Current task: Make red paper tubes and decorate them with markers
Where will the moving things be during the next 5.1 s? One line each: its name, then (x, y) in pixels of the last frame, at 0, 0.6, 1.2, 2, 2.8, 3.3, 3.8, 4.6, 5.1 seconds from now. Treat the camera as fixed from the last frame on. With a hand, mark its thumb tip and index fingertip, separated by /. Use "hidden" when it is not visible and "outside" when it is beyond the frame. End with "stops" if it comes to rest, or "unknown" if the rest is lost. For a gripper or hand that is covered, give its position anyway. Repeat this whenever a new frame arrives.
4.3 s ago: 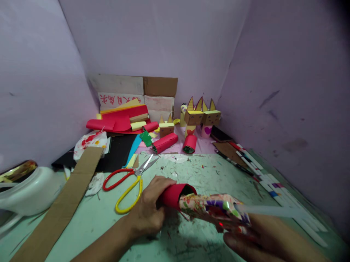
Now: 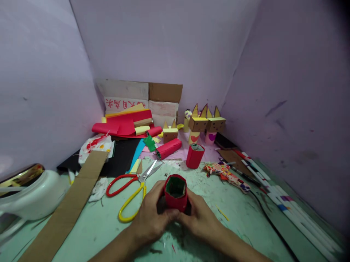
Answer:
tall red paper tube: (176, 193) (179, 194) (179, 194) (175, 188) (174, 189) (175, 189) (166, 180) (171, 191) (172, 190)
shorter red paper tube: (195, 156) (195, 156) (195, 156) (199, 192) (199, 193) (200, 194) (184, 173) (183, 166) (183, 166)
left hand: (180, 210)/(178, 190) (180, 210)/(183, 194) (179, 210)/(178, 191) (176, 206)/(174, 187) (175, 207)/(175, 190) (177, 208)/(176, 189) (172, 194)/(167, 178) (161, 188)/(163, 185) (145, 177)/(149, 185)
right hand: (166, 213)/(165, 195) (173, 214)/(168, 192) (174, 216)/(175, 192) (194, 197)/(197, 165) (192, 205)/(188, 192) (191, 202)/(187, 185) (179, 175)/(180, 165) (174, 197)/(166, 190) (177, 192)/(167, 191)

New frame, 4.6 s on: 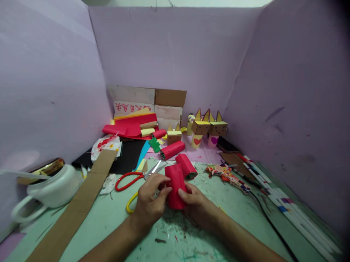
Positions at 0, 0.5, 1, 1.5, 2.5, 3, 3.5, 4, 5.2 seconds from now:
tall red paper tube: (176, 186) (176, 185) (175, 186) (174, 190) (188, 189) (197, 185) (200, 186) (203, 186) (200, 179)
red and yellow handled scissors: (139, 180) (139, 180) (139, 180) (139, 180) (143, 181) (141, 163) (157, 184) (166, 192) (165, 192)
left hand: (167, 184)/(168, 181) (152, 173)/(155, 180) (161, 189)/(168, 192) (163, 187)/(166, 193) (134, 192)/(141, 179) (151, 166)/(154, 159) (160, 183)/(167, 172) (158, 190)/(174, 175) (157, 192)/(170, 182)
right hand: (178, 191)/(171, 186) (181, 187)/(171, 187) (171, 197)/(168, 183) (176, 197)/(168, 193) (185, 198)/(178, 182) (195, 188)/(186, 180) (199, 187)/(191, 178) (196, 202)/(192, 184) (194, 192)/(193, 173)

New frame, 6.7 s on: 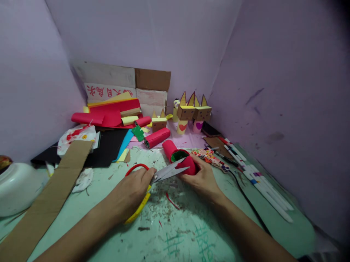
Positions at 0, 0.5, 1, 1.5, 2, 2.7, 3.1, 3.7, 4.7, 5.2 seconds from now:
tall red paper tube: (184, 162) (185, 162) (180, 166) (174, 172) stops
red and yellow handled scissors: (149, 183) (149, 185) (137, 168) (136, 166) (135, 167) (136, 165) (137, 167) (139, 166) (139, 156) (125, 148)
left hand: (142, 181)/(155, 173) (141, 187)/(154, 177) (130, 169)/(141, 159) (125, 166)/(136, 154) (124, 164)/(134, 152) (126, 165)/(136, 152) (126, 164)/(136, 152) (128, 164)/(139, 155) (131, 157)/(140, 145) (117, 157)/(124, 143)
right hand: (176, 172)/(176, 156) (176, 171)/(178, 155) (170, 177)/(175, 161) (185, 154)/(185, 151) (170, 143)/(170, 150) (165, 144)/(166, 147) (166, 145)/(167, 150) (175, 146)/(172, 150) (175, 133)/(178, 136) (208, 117)/(211, 126)

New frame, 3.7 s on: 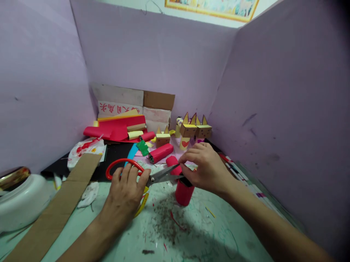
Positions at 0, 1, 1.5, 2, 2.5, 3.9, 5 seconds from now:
tall red paper tube: (184, 191) (184, 191) (184, 191) (189, 185) (188, 189) (194, 182) (195, 180)
red and yellow handled scissors: (146, 182) (147, 172) (133, 163) (139, 175) (145, 184) (156, 200) (156, 201)
left hand: (136, 179)/(146, 170) (140, 172)/(148, 161) (126, 172)/(133, 158) (130, 181)/(141, 167) (148, 184)/(150, 176) (146, 200)/(160, 195) (146, 203)/(160, 194)
right hand: (182, 164)/(179, 168) (181, 151)/(183, 153) (210, 137)/(213, 145) (184, 200)/(182, 168) (176, 205)/(176, 186) (185, 197)/(184, 183) (184, 192)/(186, 175)

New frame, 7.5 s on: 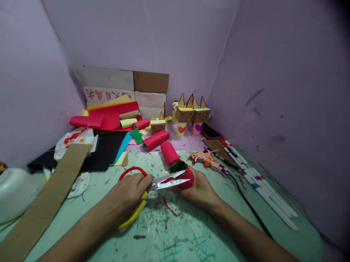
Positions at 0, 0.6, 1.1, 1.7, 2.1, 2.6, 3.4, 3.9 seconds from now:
right hand: (175, 188)/(172, 174) (178, 183)/(178, 174) (178, 183)/(178, 175) (177, 187)/(176, 174) (177, 182)/(178, 170) (178, 181)/(178, 169) (175, 187)/(176, 168) (175, 184)/(177, 168)

